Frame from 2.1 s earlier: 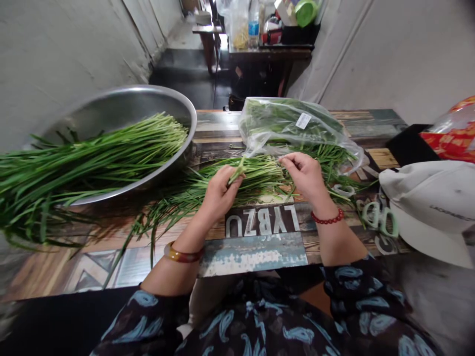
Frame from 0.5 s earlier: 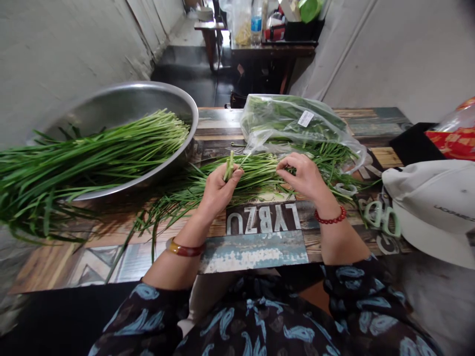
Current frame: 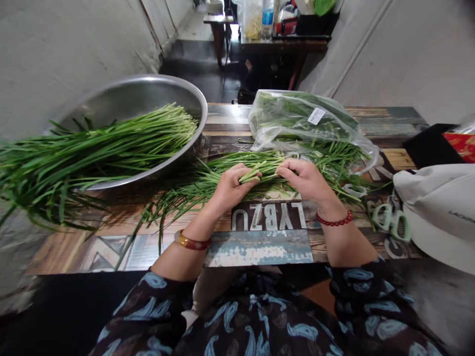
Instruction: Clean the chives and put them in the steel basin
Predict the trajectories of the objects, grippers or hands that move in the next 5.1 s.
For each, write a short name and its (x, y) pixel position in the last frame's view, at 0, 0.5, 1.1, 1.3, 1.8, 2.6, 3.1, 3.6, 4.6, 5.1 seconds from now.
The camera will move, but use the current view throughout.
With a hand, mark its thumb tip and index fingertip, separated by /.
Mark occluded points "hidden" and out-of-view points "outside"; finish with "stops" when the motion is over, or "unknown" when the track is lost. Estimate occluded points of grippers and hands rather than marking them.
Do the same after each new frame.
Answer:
bunch of green chives: (246, 176) (249, 180) (234, 167) (239, 172) (246, 176) (249, 178) (246, 178) (252, 182) (255, 185) (224, 165)
left hand: (259, 179)/(261, 179) (261, 181)/(258, 190) (253, 165)/(252, 173) (257, 170)/(257, 169) (260, 178)/(257, 184) (259, 181)/(254, 188) (258, 179)/(254, 187) (262, 185)/(257, 192) (258, 184)/(254, 194) (246, 161)/(247, 173)
right hand: (276, 170)/(278, 178) (289, 156)/(286, 168) (282, 167)/(281, 170) (280, 166)/(279, 171) (272, 173)/(272, 179) (276, 166)/(277, 168) (282, 177)/(283, 175) (273, 171)/(275, 177) (292, 158)/(285, 167) (273, 189)/(277, 193)

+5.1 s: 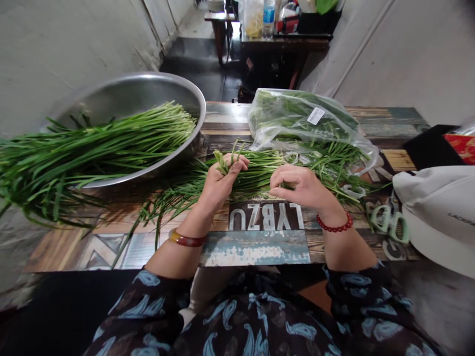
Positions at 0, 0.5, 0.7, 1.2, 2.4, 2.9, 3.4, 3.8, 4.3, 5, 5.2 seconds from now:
bunch of green chives: (222, 164) (231, 165) (234, 167) (244, 174) (239, 170) (234, 169) (237, 169) (241, 172) (245, 173) (244, 173) (247, 175)
left hand: (244, 161)/(245, 173) (248, 164)/(251, 172) (250, 165)/(253, 172) (257, 176)/(253, 179) (251, 171)/(246, 178) (249, 166)/(248, 178) (253, 169)/(254, 167) (253, 174)/(251, 179) (255, 175)/(249, 184) stops
right hand: (271, 189)/(274, 193) (281, 163)/(276, 161) (278, 165)/(277, 166) (273, 167)/(274, 175) (300, 152)/(292, 164) (278, 168)/(275, 167) (278, 165)/(276, 172) (275, 166)/(272, 173) (262, 175)/(263, 178) (279, 164)/(276, 171) (261, 178)/(263, 176)

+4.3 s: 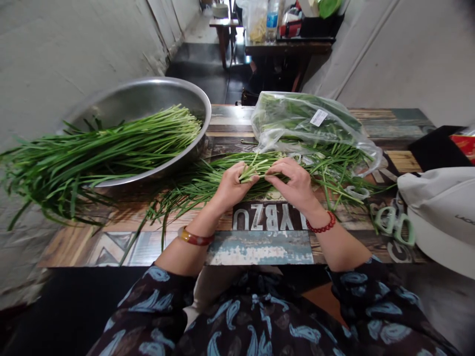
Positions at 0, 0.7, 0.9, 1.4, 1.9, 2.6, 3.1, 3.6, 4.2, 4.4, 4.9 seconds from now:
bunch of green chives: (249, 173) (248, 173) (251, 176) (257, 184) (257, 188) (262, 192) (258, 189) (263, 194) (258, 185) (259, 184) (229, 165)
left hand: (258, 176)/(253, 184) (257, 176)/(253, 183) (259, 178)/(255, 185) (257, 179)/(259, 180) (250, 175)/(253, 178) (259, 179)/(258, 181) (252, 177)/(254, 178) (256, 180)/(259, 181) (250, 177)/(255, 177) (250, 179)/(257, 177) (244, 160)/(247, 167)
right hand: (266, 175)/(266, 179) (283, 165)/(279, 171) (265, 179)/(266, 176) (274, 169)/(274, 173) (273, 172)/(274, 172) (275, 165)/(276, 169) (286, 162)/(283, 165) (278, 164)/(276, 171) (283, 169)/(285, 165) (279, 167)/(280, 171) (295, 158)/(291, 165)

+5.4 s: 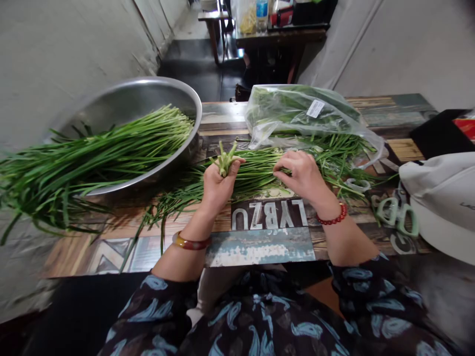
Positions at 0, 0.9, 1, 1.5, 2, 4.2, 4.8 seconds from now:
bunch of green chives: (224, 165) (243, 172) (246, 171) (247, 175) (222, 166) hidden (118, 143)
left hand: (240, 160)/(244, 164) (253, 174)/(253, 184) (254, 175)/(254, 184) (256, 177)/(251, 187) (240, 163)/(243, 172) unknown
right hand: (276, 171)/(275, 174) (283, 156)/(281, 164) (274, 163)/(273, 164) (286, 151)/(285, 157) (260, 177)/(254, 152) (242, 211)/(247, 214) (241, 212)/(245, 216)

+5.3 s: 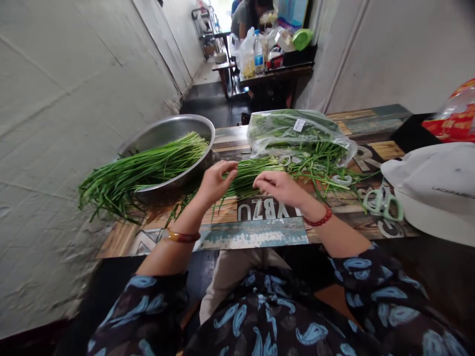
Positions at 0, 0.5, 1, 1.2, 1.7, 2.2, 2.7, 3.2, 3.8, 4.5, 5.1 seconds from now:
bunch of green chives: hidden hidden hidden hidden (253, 174) (248, 177) (246, 175) (241, 171) (250, 176) (246, 174) (250, 177)
left hand: (237, 171)/(239, 166) (250, 169)/(255, 169) (251, 171)/(256, 171) (250, 171)/(254, 170) (257, 175)/(261, 172) (255, 173)/(257, 183) (253, 171)/(255, 179) (249, 170)/(249, 174) (258, 176)/(256, 184) (254, 174)/(251, 182) (257, 178)/(253, 185)
right hand: (257, 184)/(256, 188) (276, 162)/(275, 165) (276, 174)/(277, 170) (277, 171)/(277, 172) (268, 168)/(267, 170) (273, 159)/(273, 165) (282, 151)/(282, 159) (277, 175)/(277, 176) (268, 165)/(267, 171) (271, 171)/(273, 177) (261, 174)/(263, 176)

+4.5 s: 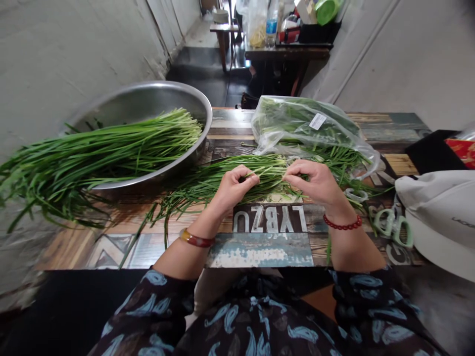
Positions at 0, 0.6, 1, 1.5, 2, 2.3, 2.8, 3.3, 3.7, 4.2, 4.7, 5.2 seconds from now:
bunch of green chives: (249, 176) (255, 181) (251, 177) (257, 180) (249, 178) (247, 176) (249, 180) (244, 186) (248, 188) (252, 187) (250, 186) (248, 185)
left hand: (260, 178)/(255, 186) (265, 184)/(257, 191) (261, 180)/(255, 188) (264, 183)/(258, 190) (260, 179)/(254, 187) (258, 173)/(255, 184) (258, 183)/(257, 187) (257, 190)/(255, 198) (259, 193)/(248, 202) (262, 193)/(254, 201) (260, 192)/(254, 201) (258, 191)/(255, 199)
right hand: (284, 178)/(285, 185) (269, 180)/(271, 182) (293, 160)/(291, 166) (269, 178)/(271, 181) (297, 162)/(295, 171) (288, 180)/(286, 184) (285, 183)/(283, 183) (274, 174)/(275, 181) (285, 171)/(282, 175) (267, 180)/(270, 187) (261, 187)/(264, 186) (294, 164)/(289, 171)

